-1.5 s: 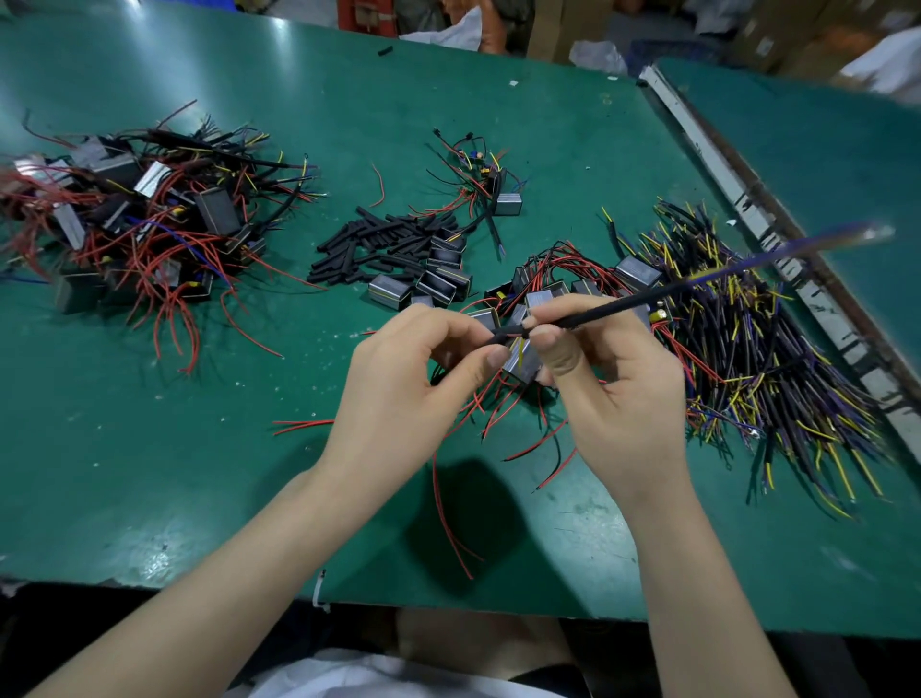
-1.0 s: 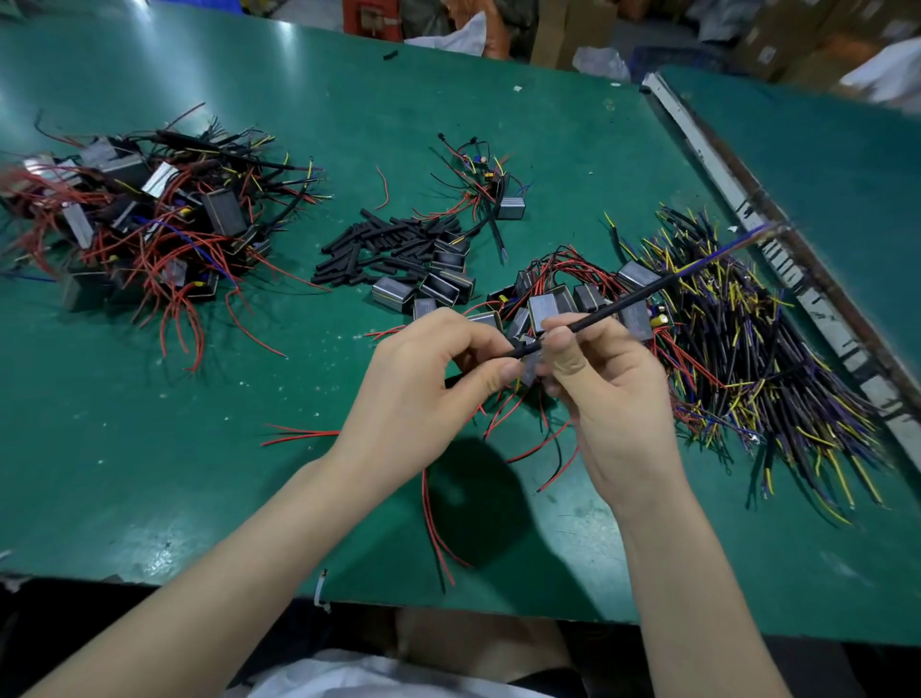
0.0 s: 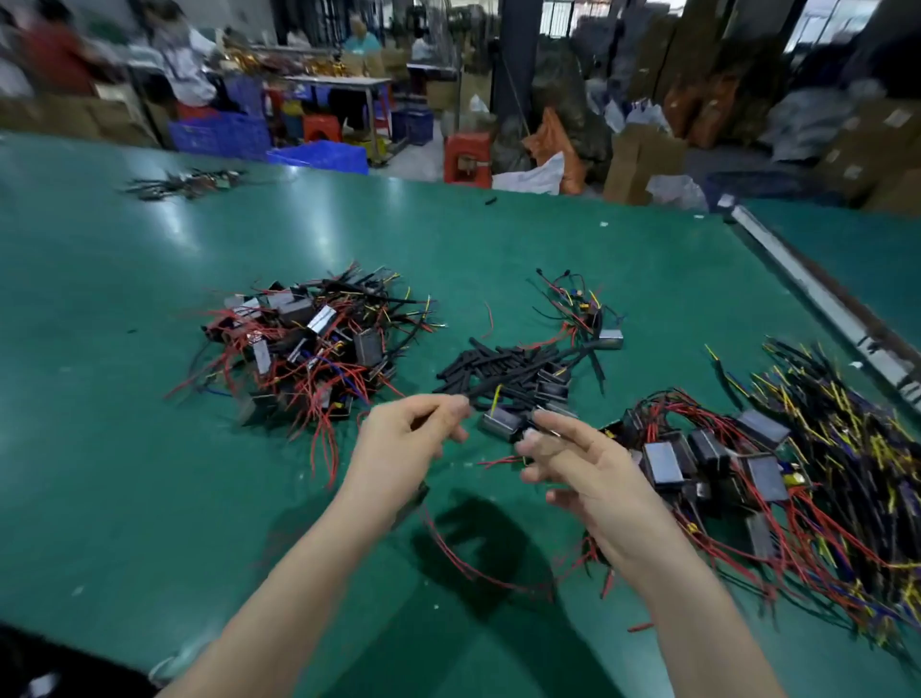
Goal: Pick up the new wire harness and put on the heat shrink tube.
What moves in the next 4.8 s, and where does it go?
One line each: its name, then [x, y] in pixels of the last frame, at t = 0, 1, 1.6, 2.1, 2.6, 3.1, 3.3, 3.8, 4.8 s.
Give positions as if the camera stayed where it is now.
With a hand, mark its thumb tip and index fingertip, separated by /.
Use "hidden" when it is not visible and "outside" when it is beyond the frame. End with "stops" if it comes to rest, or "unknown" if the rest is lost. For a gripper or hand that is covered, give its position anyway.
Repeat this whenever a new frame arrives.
grey driver module with red wires: hidden hidden [623, 455] [625, 415] [482, 488] [567, 508] [549, 565] [594, 471] [517, 627]
left hand: [462, 394]/[475, 419] [421, 309]/[424, 295] [671, 403]/[653, 406] [698, 313]/[714, 338] [553, 417]/[561, 424] [617, 442]/[617, 423] [628, 465]/[622, 452] [486, 410]/[484, 403] [596, 498]/[597, 539]
right hand: [522, 438]/[524, 417] [558, 421]/[551, 409] [705, 396]/[704, 400] [732, 334]/[730, 341] [571, 425]/[567, 422] [615, 424]/[609, 399] [617, 434]/[596, 433] [749, 438]/[747, 439] [591, 482]/[570, 483]

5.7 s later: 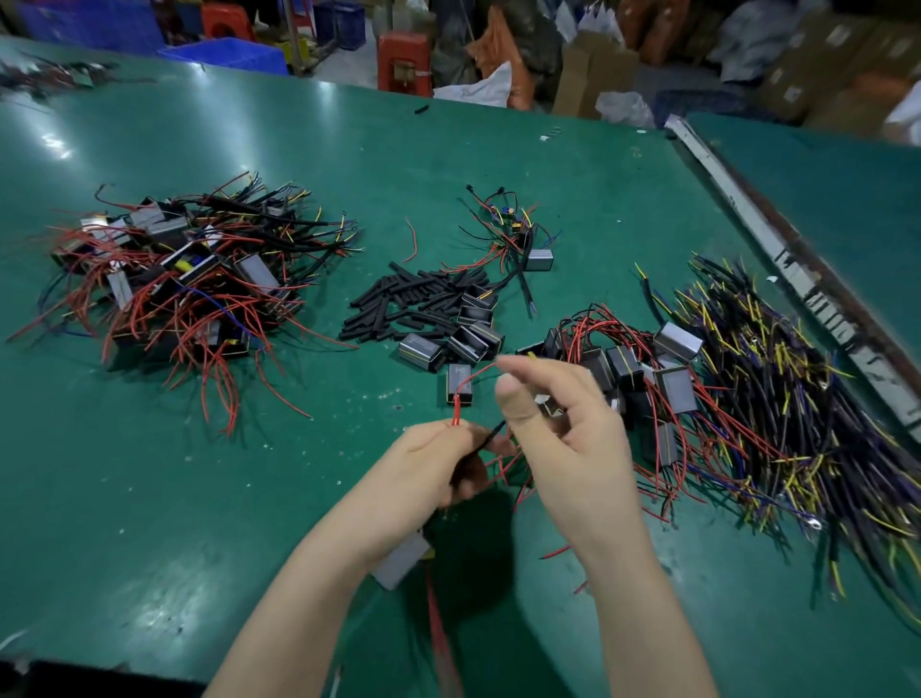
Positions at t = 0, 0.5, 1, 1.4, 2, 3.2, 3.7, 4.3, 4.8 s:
grey driver module with red wires: [401, 558] [415, 552] [388, 523] [384, 501] [383, 506] [385, 516] [387, 515] [387, 513] [392, 504]
short black heat shrink tube: hidden hidden hidden hidden hidden [428, 351] [434, 339] [423, 373] [432, 401]
left hand: [477, 424]/[516, 463] [488, 416]/[504, 445] [409, 386]/[434, 394] [403, 375]/[416, 375] [413, 381]/[421, 373] [424, 391]/[436, 396] [426, 392]/[437, 399] [431, 401]/[404, 368] [432, 441]/[421, 395]
right hand: [499, 379]/[490, 361] [497, 400]/[490, 397] [479, 360]/[471, 360] [405, 292]/[406, 295] [376, 318]/[378, 313] [427, 334]/[433, 301] [438, 329]/[447, 299] [432, 343]/[426, 338] [443, 356]/[438, 351]

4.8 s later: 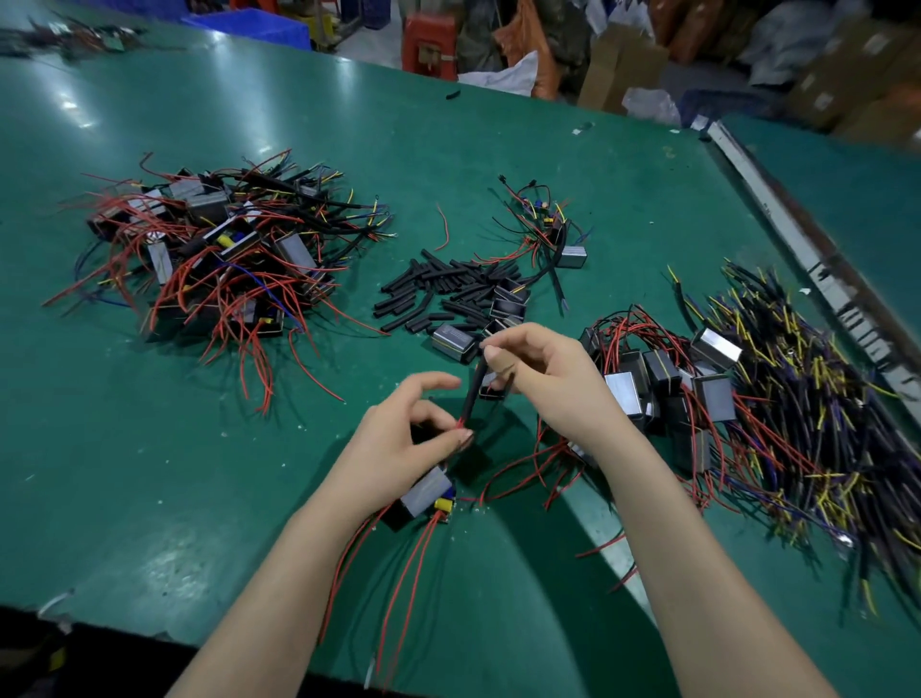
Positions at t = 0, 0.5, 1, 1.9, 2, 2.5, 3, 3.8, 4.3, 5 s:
grey driver module with red wires: [427, 492] [421, 488] [415, 475] [408, 440] [424, 439] [437, 450] stops
short black heat shrink tube: [472, 393] [461, 388] [466, 392] [411, 384] [429, 380] hidden hidden [432, 355] stops
left hand: [468, 433]/[461, 386] [463, 407]/[460, 396] [471, 388]/[456, 368] [406, 330]/[444, 354] [429, 337]/[465, 354] [446, 353]/[474, 365] [450, 353]/[476, 367] [471, 358]/[490, 371] [470, 359]/[493, 357] [466, 367]/[484, 374]
right hand: [485, 349]/[481, 343] [466, 354]/[458, 354] [473, 343]/[470, 343] [505, 411]/[498, 413] [503, 380]/[495, 385] [461, 315]/[446, 309] [452, 324]/[452, 311] [508, 279]/[513, 255] [499, 285]/[511, 260] [501, 284]/[510, 255]

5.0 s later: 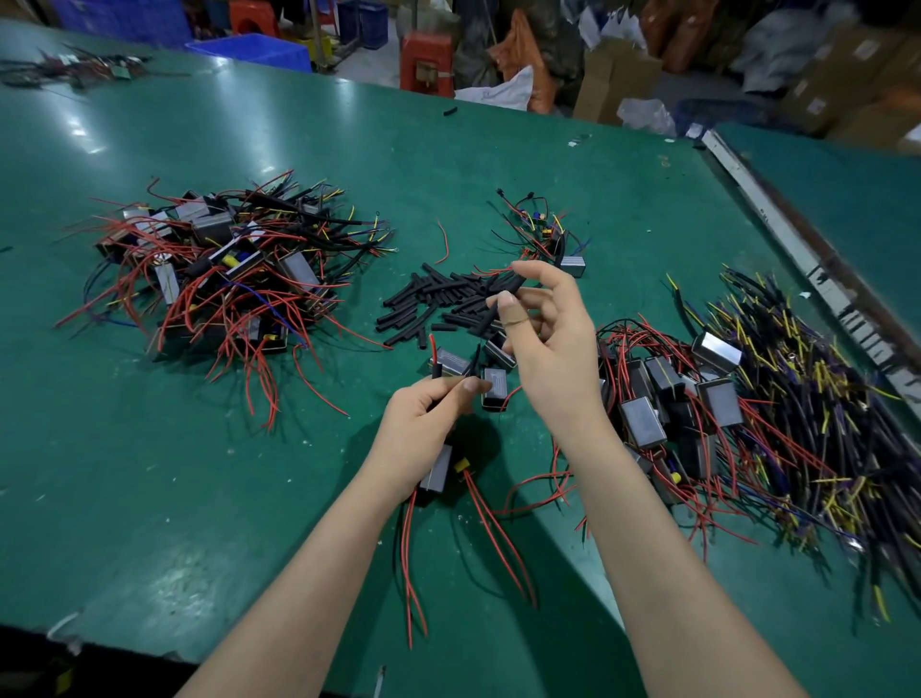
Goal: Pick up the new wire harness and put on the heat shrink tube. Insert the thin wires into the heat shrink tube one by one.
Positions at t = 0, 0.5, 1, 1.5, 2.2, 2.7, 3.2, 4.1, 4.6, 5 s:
grey driver module with red wires: [437, 468] [438, 468] [440, 469] [445, 472] [449, 508] [578, 521] [583, 551] [586, 543] [590, 549] [579, 552]
short black heat shrink tube: [436, 373] [437, 371] [436, 372] [435, 374] [510, 396] [571, 414] [593, 449] [607, 465] [619, 483] [597, 502]
short black heat shrink tube: [495, 321] [490, 330] [493, 328] [485, 354] [482, 375] [614, 439] [628, 475] [634, 480] [642, 511] [619, 518]
black sleeved cable with yellow and purple wires: hidden hidden hidden hidden hidden hidden hidden [872, 309] [774, 391] [754, 385]
left hand: [470, 379]/[488, 386] [471, 376]/[490, 383] [473, 378]/[492, 385] [465, 374]/[486, 400] [490, 394]/[488, 426] [620, 456]/[594, 477] [646, 514]/[615, 492] [616, 402]/[628, 396] [639, 425]/[663, 430] [630, 435]/[641, 439]
right hand: [503, 297]/[510, 269] [499, 305]/[507, 273] [504, 304]/[512, 275] [474, 363]/[489, 325] [479, 422]/[484, 384] [646, 409]/[641, 410] [825, 363]/[821, 366] [871, 288]/[877, 295] [779, 375]/[786, 383] [722, 384]/[718, 379]

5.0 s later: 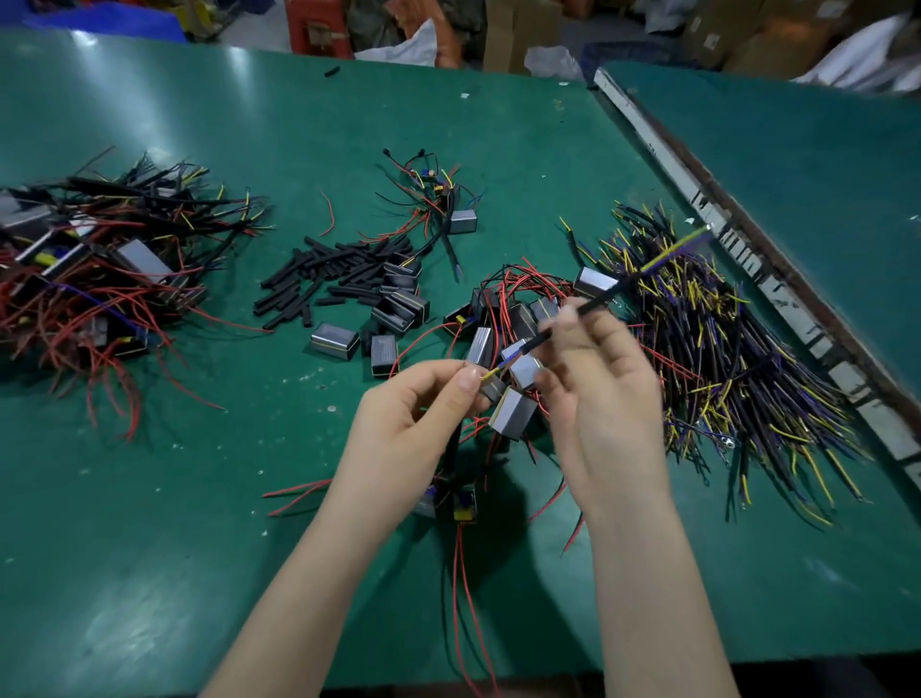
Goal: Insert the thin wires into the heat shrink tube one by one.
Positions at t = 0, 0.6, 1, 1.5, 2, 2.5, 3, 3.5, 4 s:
grey driver module with red wires: [435, 501] [434, 503] [422, 510] [421, 510] [423, 513] [415, 540] [414, 542] [407, 535] [405, 540]
short black heat shrink tube: [472, 461] [480, 462] [474, 463] [474, 465] [470, 473] [479, 483] hidden hidden hidden
black sleeved cable with yellow and purple wires: [587, 308] [599, 299] [544, 315] [576, 328] [555, 347] [580, 362] [574, 361] [568, 351] [562, 337]
left hand: [474, 376]/[490, 379] [473, 368]/[488, 369] [464, 362]/[470, 372] [474, 379]/[477, 376] [448, 366]/[456, 373] [475, 403]/[493, 399] [477, 402]/[465, 412] [467, 393]/[473, 396] [475, 400]/[480, 402]
right hand: [557, 312]/[558, 307] [520, 337]/[528, 328] [484, 379]/[492, 355] [501, 355]/[514, 346] [464, 386]/[462, 382] [495, 367]/[487, 373] [494, 384]/[490, 391] [490, 392]/[485, 397] [489, 390]/[485, 400]

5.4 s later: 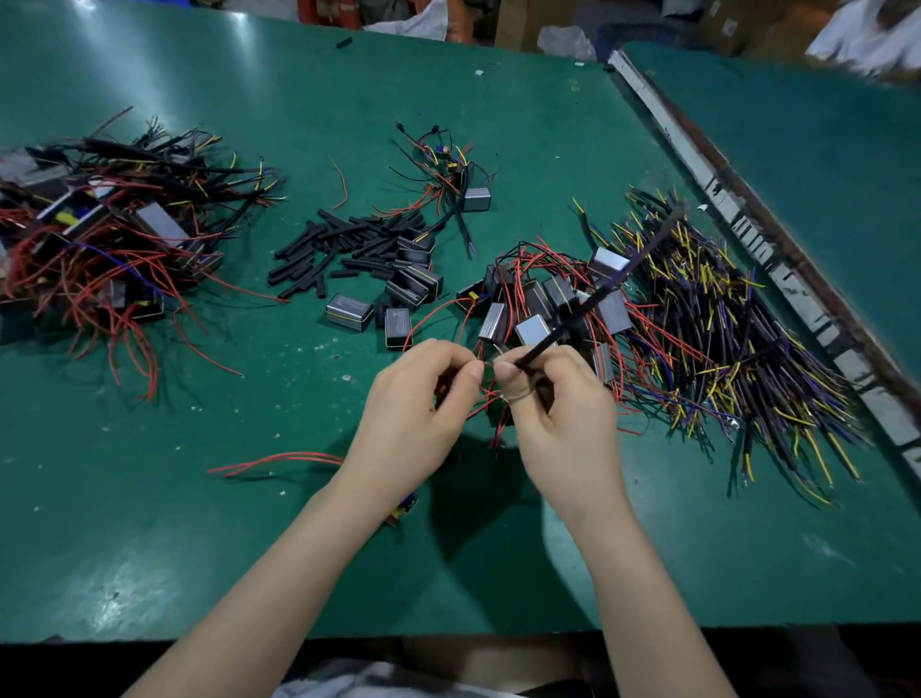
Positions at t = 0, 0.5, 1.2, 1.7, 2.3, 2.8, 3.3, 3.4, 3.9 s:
grey driver module with red wires: [401, 505] [406, 509] [389, 496] [390, 501] hidden hidden [404, 498] [403, 496] [387, 491]
black sleeved cable with yellow and purple wires: [574, 315] [556, 317] [557, 292] [566, 304] [567, 304] [581, 309] [563, 305] [563, 305] [516, 314]
left hand: [476, 362]/[475, 377] [478, 366]/[478, 378] [477, 371]/[482, 383] [480, 364]/[486, 380] [479, 367]/[474, 358] [484, 382]/[485, 367] [475, 364]/[482, 350] [476, 361]/[484, 350] [476, 377]/[489, 363]

